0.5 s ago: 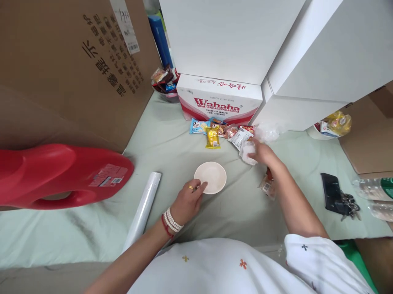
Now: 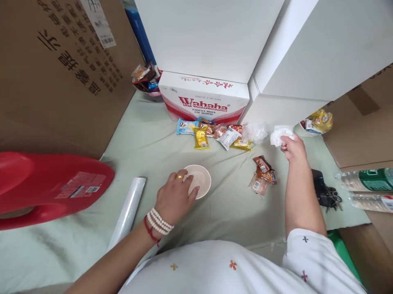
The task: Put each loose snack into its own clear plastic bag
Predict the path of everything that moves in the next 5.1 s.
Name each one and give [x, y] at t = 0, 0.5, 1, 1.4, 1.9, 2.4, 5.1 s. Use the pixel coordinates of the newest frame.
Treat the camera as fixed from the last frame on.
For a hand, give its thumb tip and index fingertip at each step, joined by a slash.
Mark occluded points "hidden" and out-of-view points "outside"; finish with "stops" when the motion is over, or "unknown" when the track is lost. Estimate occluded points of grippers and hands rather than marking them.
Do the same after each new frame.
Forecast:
white paper bowl: [198, 180] [202, 181] [202, 181] [202, 181] [196, 184] [201, 199] [318, 130]
crumpled white tissue: [281, 136] [271, 133] stops
small bunch of brown and clear snack packets: [262, 174] [262, 174] [262, 174] [262, 174] [250, 176] [228, 160] [228, 160]
clear plastic tub: [152, 90] [152, 90] [152, 90] [152, 90] [152, 90] [152, 90] [200, 159]
bunch of assorted colourful snack packets: [147, 78] [147, 78] [147, 78] [147, 78] [147, 78] [147, 78] [195, 143]
left hand: [196, 185]/[193, 176] [200, 179]/[201, 177] [234, 193]/[241, 190] [187, 203]/[202, 189] [184, 200]/[191, 199] [189, 213]/[193, 214] [181, 160]/[178, 164]
right hand: [277, 136]/[281, 133] [272, 144]/[293, 137] [252, 200]/[251, 186] unknown

